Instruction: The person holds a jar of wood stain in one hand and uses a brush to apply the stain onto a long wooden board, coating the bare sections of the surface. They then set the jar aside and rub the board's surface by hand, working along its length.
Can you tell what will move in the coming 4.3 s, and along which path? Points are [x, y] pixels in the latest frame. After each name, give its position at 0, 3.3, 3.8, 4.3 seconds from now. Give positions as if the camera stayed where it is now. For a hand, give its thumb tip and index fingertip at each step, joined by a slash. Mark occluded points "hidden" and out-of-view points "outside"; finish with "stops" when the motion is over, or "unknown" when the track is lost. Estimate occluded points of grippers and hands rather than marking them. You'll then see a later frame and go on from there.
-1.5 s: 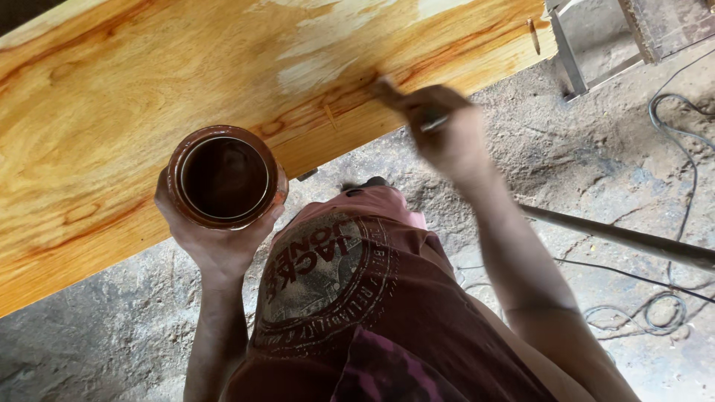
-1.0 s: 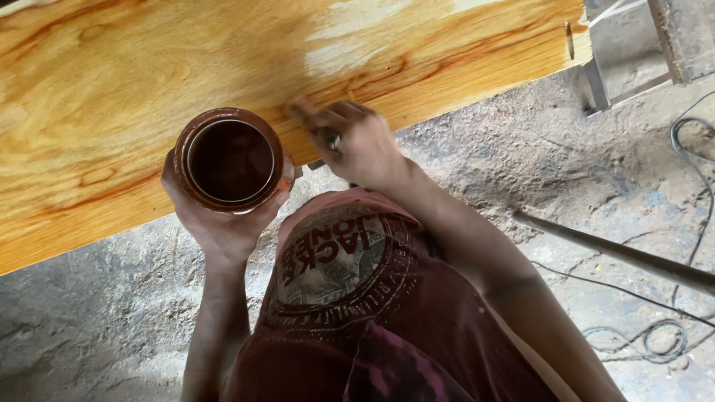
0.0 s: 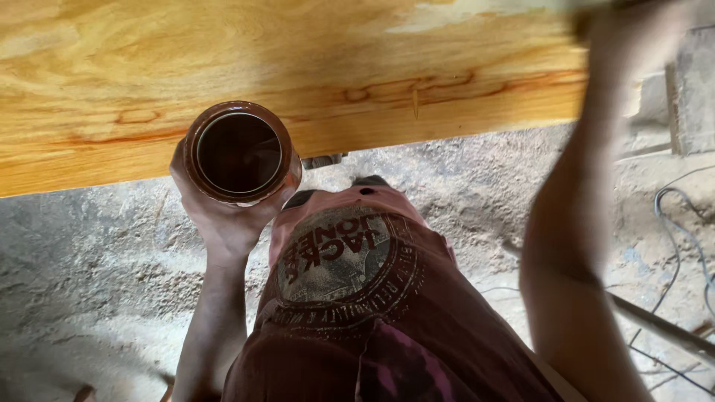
brown jar of wood stain: [239, 154] [297, 127] [317, 118] [330, 111]
paintbrush with yellow and black handle: [598, 17] hidden hidden outside
left hand: [293, 180]/[205, 138] [342, 150]/[253, 96] [357, 147]/[278, 86] [366, 146]/[290, 73]

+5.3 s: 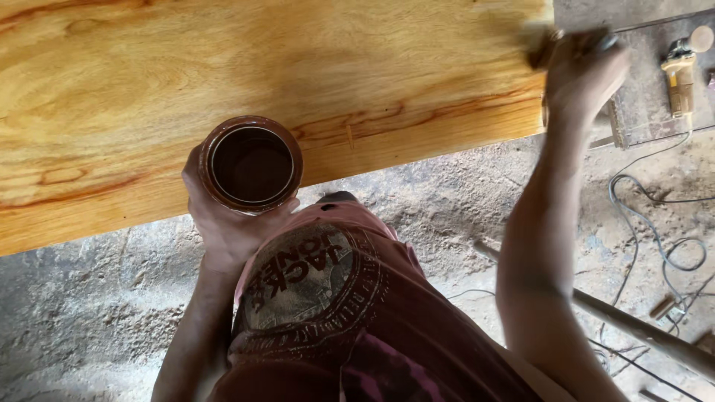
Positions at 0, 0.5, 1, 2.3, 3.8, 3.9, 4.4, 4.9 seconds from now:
brown jar of wood stain: [251, 166] [244, 174] [242, 185] [244, 188] [118, 245] [102, 266] outside outside
paintbrush with yellow and black handle: [572, 47] [588, 59] outside hidden [442, 113] [431, 109] [151, 137] [65, 173]
left hand: [293, 189]/[209, 140] [291, 205]/[202, 150] [295, 213]/[196, 160] [297, 216]/[209, 166] [172, 253]/[59, 254] [150, 264]/[38, 282] [40, 396]/outside outside
right hand: [600, 32]/[579, 41] [608, 33]/[587, 42] outside outside/[594, 6] [442, 115]/[440, 114] [431, 110]/[425, 109] [156, 134]/[158, 137] [91, 170]/[83, 172]

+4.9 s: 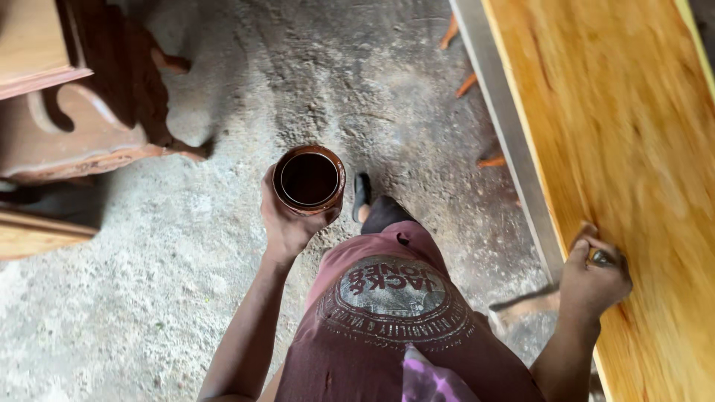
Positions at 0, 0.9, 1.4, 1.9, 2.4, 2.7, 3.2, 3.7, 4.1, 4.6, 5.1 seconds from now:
brown jar of wood stain: [308, 181] [73, 68] [31, 52] [39, 49] outside [5, 29] [5, 29] [5, 29] hidden hidden hidden
paintbrush with yellow and black handle: [594, 248] outside outside outside outside outside outside hidden hidden hidden hidden
long wooden board: [620, 168] [620, 168] [620, 168] [620, 168] [620, 168] [620, 168] [620, 168] [620, 168] [620, 168] [549, 72] [495, 52]
left hand: [335, 206]/[288, 160] [111, 65]/[29, 70] [62, 47]/outside [64, 44]/outside [10, 15]/outside [53, 55]/outside [164, 67]/[152, 42] [338, 48]/[337, 18] [450, 31]/outside outside outside
right hand: [587, 255]/[586, 250] outside outside outside outside outside [268, 61]/[267, 44] [447, 151]/[465, 146] [498, 164]/[543, 150] [528, 182]/[558, 161] [491, 174]/[499, 168]

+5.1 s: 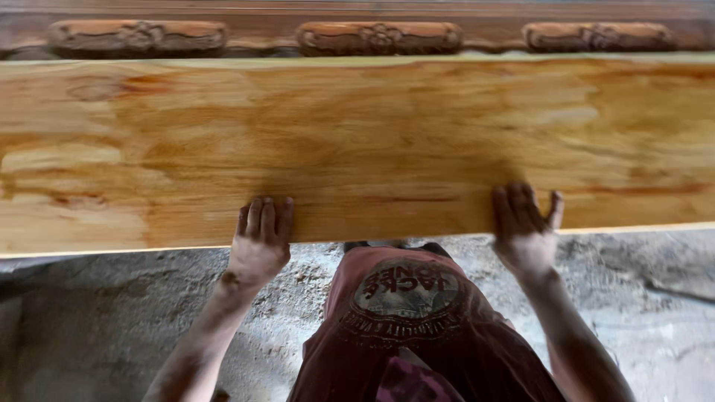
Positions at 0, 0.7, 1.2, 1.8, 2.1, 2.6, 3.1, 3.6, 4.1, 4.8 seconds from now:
long wooden board: [374, 151] outside outside outside [367, 9] outside outside stops
right hand: [506, 201]/[497, 188] outside unknown

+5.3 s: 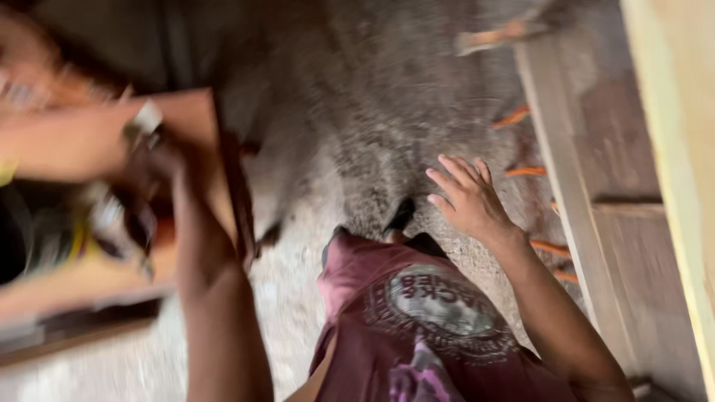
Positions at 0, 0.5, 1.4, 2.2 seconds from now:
piece of sandpaper: [145, 121] [325, 54] outside outside
left hand: [158, 103]/[118, 104] [327, 61]/[322, 35] outside outside
right hand: [434, 200]/[432, 174] [652, 109]/[670, 100] [679, 60]/[709, 63] [678, 80]/[710, 70]

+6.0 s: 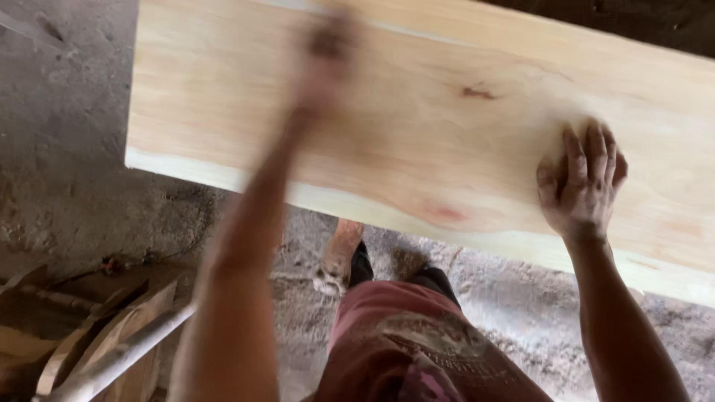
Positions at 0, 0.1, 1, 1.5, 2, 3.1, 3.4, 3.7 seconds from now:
piece of sandpaper: [331, 37] [179, 27] [390, 171] [490, 275] [518, 204] [444, 197] [589, 266] [377, 196]
left hand: [351, 56]/[352, 19] [209, 15]/outside [406, 183]/[410, 160] [468, 248]/[479, 246] [368, 106]/[345, 55] [374, 118]/[347, 68] stops
right hand: [546, 163]/[569, 129] [546, 163]/[568, 129] [557, 160]/[564, 129] [526, 301]/[498, 256] [515, 194]/[523, 171] [459, 194]/[482, 172] [582, 259]/[589, 226] [373, 196]/[379, 179]

